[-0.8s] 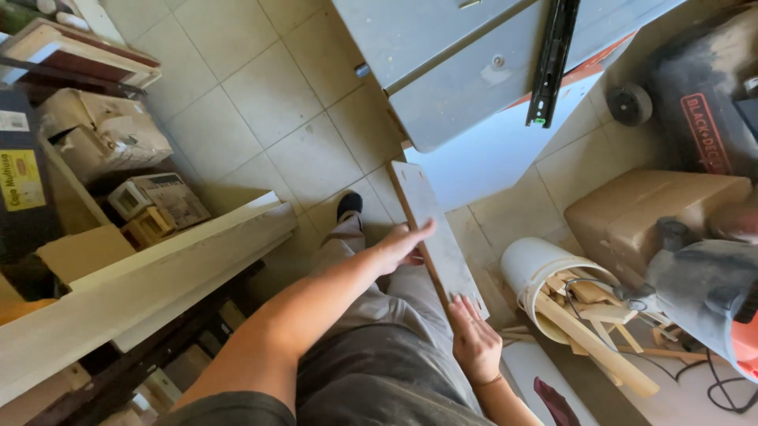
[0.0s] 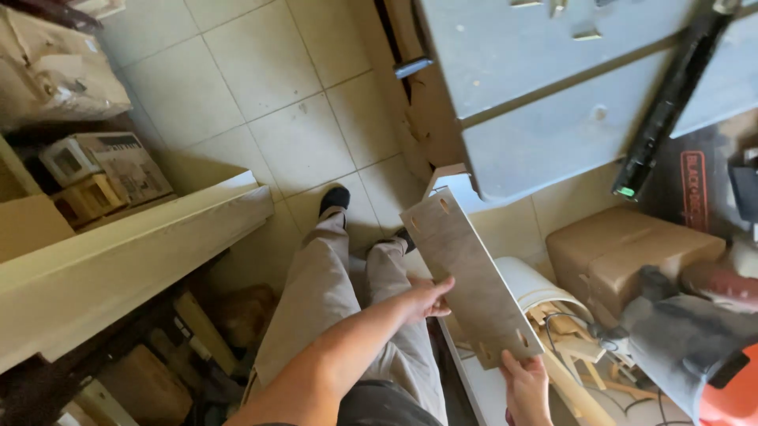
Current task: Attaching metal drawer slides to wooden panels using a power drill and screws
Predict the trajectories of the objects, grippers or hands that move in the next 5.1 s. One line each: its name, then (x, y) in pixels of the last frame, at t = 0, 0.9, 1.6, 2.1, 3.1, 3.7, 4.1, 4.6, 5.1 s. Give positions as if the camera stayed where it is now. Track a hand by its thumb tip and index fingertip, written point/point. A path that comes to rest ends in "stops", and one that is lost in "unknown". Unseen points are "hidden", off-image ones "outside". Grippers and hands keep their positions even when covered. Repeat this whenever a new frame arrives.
narrow gray-brown wooden panel with pocket holes: (470, 277) (510, 281) (464, 277) (448, 292) (479, 284) (460, 280) (461, 291) (474, 294) (469, 291)
left hand: (454, 281)/(452, 287) (497, 265)/(492, 268) (444, 264)/(443, 274) (437, 283)/(441, 278) (467, 286)/(472, 280) (464, 282)/(456, 268) (442, 281)/(448, 278) (465, 286)/(469, 286) (453, 293)/(462, 291)
right hand: (504, 352)/(515, 339) (564, 358)/(563, 359) (481, 365)/(489, 346) (487, 375)/(528, 360) (498, 385)/(528, 346) (496, 382)/(494, 341) (509, 360)/(503, 352) (482, 376)/(479, 363) (483, 377)/(500, 360)

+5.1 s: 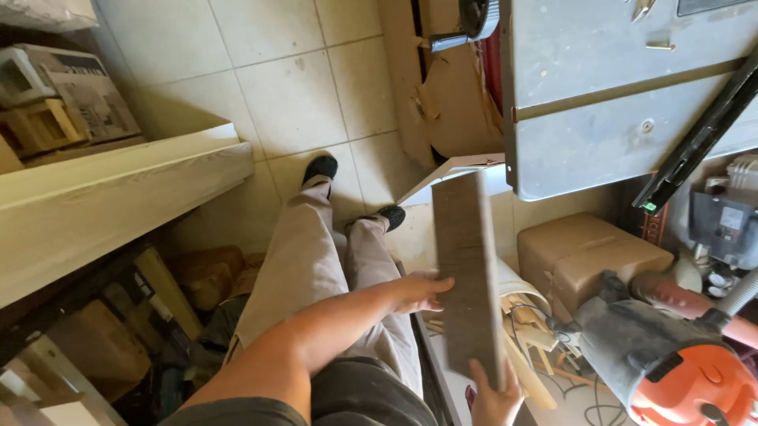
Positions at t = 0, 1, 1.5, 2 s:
narrow gray-brown wooden panel with pocket holes: (468, 278) (478, 281) (457, 291) (430, 219)
left hand: (452, 279)/(457, 278) (459, 275)/(462, 269) (435, 291)/(439, 291) (387, 260)/(381, 250)
right hand: (476, 361)/(492, 346) (491, 376)/(490, 349) (480, 379)/(486, 361) (499, 348)/(485, 323)

